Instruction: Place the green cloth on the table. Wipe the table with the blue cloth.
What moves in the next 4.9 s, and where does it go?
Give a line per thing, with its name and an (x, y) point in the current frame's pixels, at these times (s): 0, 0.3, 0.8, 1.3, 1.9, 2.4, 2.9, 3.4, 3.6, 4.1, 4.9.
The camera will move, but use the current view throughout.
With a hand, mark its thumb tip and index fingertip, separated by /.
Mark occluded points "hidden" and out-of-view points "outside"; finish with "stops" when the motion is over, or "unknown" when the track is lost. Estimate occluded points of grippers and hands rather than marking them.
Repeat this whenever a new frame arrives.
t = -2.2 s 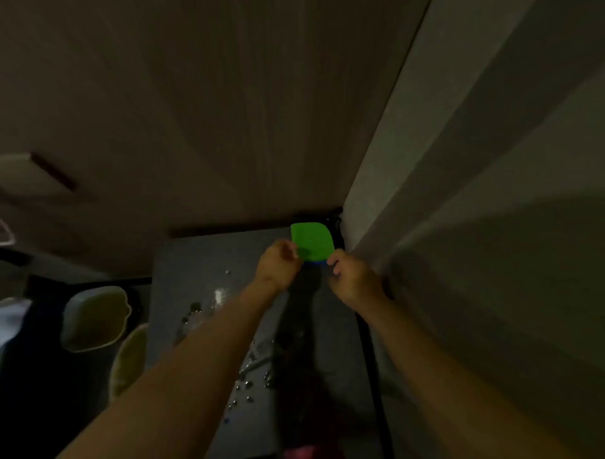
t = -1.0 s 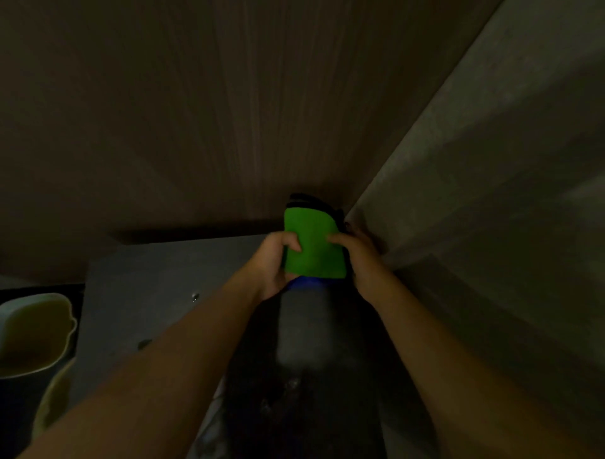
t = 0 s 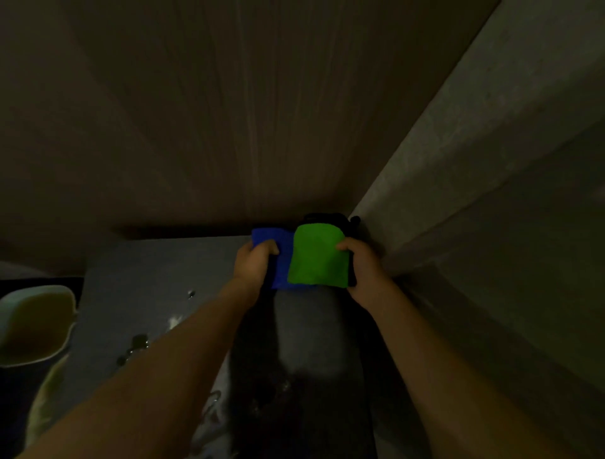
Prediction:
green cloth: (320, 254) (308, 262) (309, 261) (317, 263) stops
blue cloth: (279, 256) (238, 250) (244, 262) (176, 261) (147, 253) (126, 249) (128, 262) (233, 247) (255, 248) (252, 272) (180, 297)
left hand: (277, 250)/(277, 250) (229, 240)/(231, 239) (234, 258)/(241, 252) (156, 257)/(154, 248) (133, 286)/(129, 247) (109, 285)/(107, 240) (120, 295)/(113, 247) (223, 268)/(226, 229) (245, 268)/(248, 231) (239, 297)/(245, 257) (167, 330)/(166, 280)
right hand: (334, 248)/(324, 242) (325, 258)/(328, 242) (324, 244)/(350, 220) (191, 262)/(206, 229) (143, 288)/(136, 251) (115, 277)/(111, 241) (128, 284)/(125, 245) (233, 266)/(233, 231) (255, 278)/(258, 252) (256, 296)/(253, 257) (179, 326)/(175, 278)

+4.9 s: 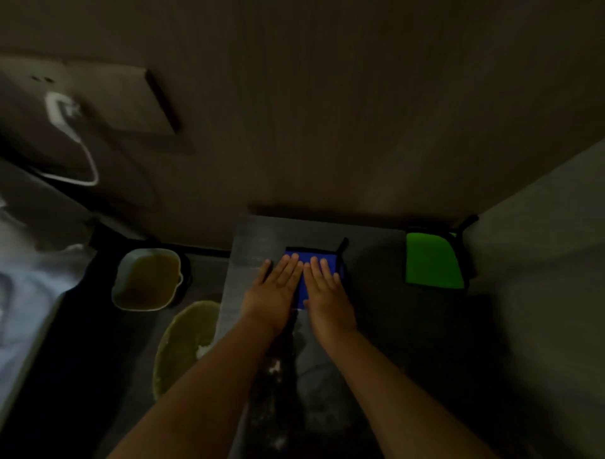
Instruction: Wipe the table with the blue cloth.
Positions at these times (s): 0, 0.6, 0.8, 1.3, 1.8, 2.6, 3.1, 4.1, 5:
blue cloth: (310, 272) (232, 291) (199, 309) (161, 320) (251, 291) (264, 273) (268, 295) (350, 320) (450, 340)
left hand: (299, 298)/(302, 254) (215, 312)/(222, 277) (180, 337)/(181, 306) (141, 355)/(142, 321) (239, 315)/(245, 277) (271, 305)/(271, 259) (264, 320)/(269, 275) (355, 348)/(352, 304) (451, 363)/(452, 320)
right hand: (307, 296)/(308, 254) (238, 316)/(228, 276) (193, 346)/(186, 329) (153, 336)/(146, 313) (249, 313)/(253, 272) (272, 295)/(276, 256) (270, 319)/(275, 276) (353, 341)/(357, 304) (456, 358)/(454, 320)

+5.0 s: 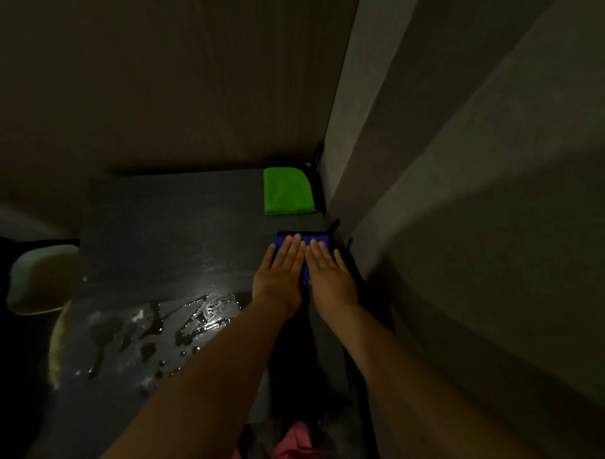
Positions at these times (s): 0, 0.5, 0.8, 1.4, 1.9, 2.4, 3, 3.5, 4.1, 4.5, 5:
blue cloth: (305, 256) (310, 309) (314, 342) (313, 369) (252, 384) (269, 305) (242, 312) (202, 402) (208, 401) (197, 403) (164, 415)
left hand: (307, 275)/(304, 237) (311, 329)/(309, 290) (316, 365)/(311, 324) (317, 396)/(312, 352) (254, 414)/(253, 363) (271, 323)/(266, 285) (249, 334)/(240, 293) (198, 442)/(198, 384) (200, 437)/(206, 409) (207, 421)/(211, 416) (153, 420)/(195, 370)
right hand: (312, 270)/(310, 238) (316, 328)/(317, 289) (320, 364)/(321, 322) (324, 420)/(325, 362) (255, 406)/(264, 360) (275, 321)/(275, 284) (250, 332)/(247, 291) (210, 432)/(206, 378) (237, 403)/(256, 419) (222, 388)/(223, 377) (164, 428)/(190, 372)

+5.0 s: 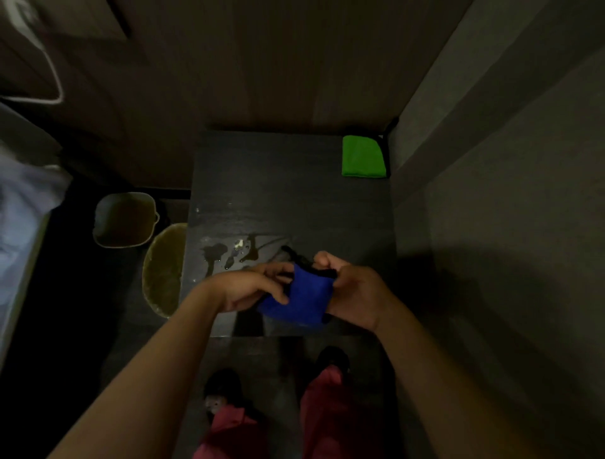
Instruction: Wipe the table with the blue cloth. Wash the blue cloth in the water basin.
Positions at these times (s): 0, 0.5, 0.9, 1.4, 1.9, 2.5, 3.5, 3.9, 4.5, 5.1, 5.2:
blue cloth: (302, 295) (317, 266) (331, 229) (330, 285) (329, 280) (293, 269) (247, 262) (235, 256) (189, 232) (146, 247) (140, 248)
left hand: (287, 301)/(308, 277) (294, 261)/(309, 250) (300, 239)/(310, 224) (290, 287)/(302, 280) (325, 315)/(326, 281) (289, 305)/(287, 270) (233, 315)/(236, 274) (207, 296)/(226, 270) (161, 268)/(179, 247) (132, 256)/(133, 237) (126, 250)/(130, 239)
right hand: (326, 288)/(324, 267) (352, 260)/(346, 238) (372, 239)/(367, 217) (350, 284)/(351, 275) (326, 296)/(329, 259) (283, 295)/(292, 248) (232, 276)/(246, 238) (224, 278)/(235, 239) (189, 260)/(192, 236) (162, 233)/(164, 211) (166, 238)/(165, 223)

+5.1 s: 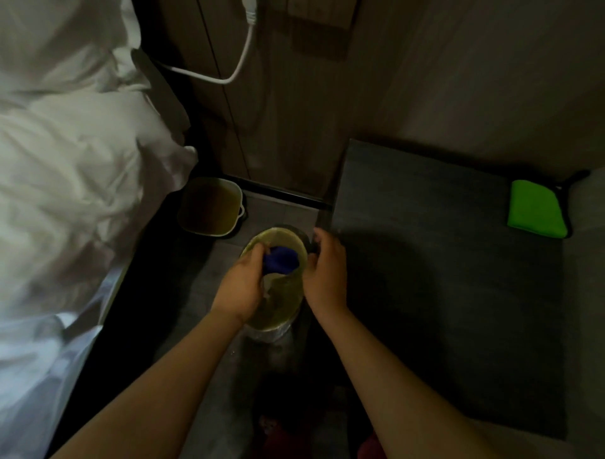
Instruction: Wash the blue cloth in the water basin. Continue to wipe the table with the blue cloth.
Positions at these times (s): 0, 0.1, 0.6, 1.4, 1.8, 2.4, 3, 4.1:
blue cloth: (279, 260) (273, 261) (274, 259) (273, 257) (277, 261) (284, 261) (275, 264) (409, 272)
left hand: (263, 268)/(266, 246) (260, 261)/(264, 248) (261, 277)/(267, 260) (261, 268)/(269, 273) (263, 263)/(276, 270) (259, 251)/(266, 250) (251, 258)/(249, 266) (403, 313)/(400, 275)
right hand: (309, 253)/(312, 226) (314, 260)/(314, 242) (278, 251)/(277, 234) (279, 253)/(275, 228) (286, 254)/(283, 230) (300, 260)/(297, 246) (302, 260)/(292, 244) (427, 316)/(421, 278)

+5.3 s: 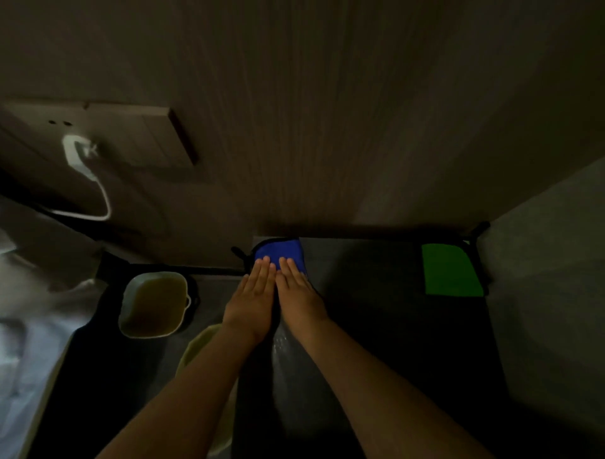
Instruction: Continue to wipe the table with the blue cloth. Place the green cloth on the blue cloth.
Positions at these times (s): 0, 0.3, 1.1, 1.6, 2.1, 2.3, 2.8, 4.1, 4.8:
green cloth: (451, 270) (451, 270) (451, 270) (451, 270) (451, 270) (451, 270) (451, 270) (442, 269) (449, 252)
blue cloth: (278, 259) (280, 254) (393, 363) (403, 350) (413, 354) (424, 352) (380, 352) (394, 324) (425, 315)
left hand: (273, 293)/(271, 259) (272, 285)/(274, 255) (353, 341)/(381, 300) (376, 414)/(391, 365) (381, 370)/(386, 338) (352, 336)/(362, 330) (344, 348)/(361, 330) (376, 306)/(370, 293) (420, 290)/(418, 285)
right hand: (283, 293)/(278, 256) (283, 283)/(280, 252) (397, 401)/(404, 365) (424, 358)/(436, 355) (426, 360)/(429, 366) (376, 358)/(391, 362) (395, 350)/(399, 362) (462, 280)/(488, 284) (464, 262)/(479, 252)

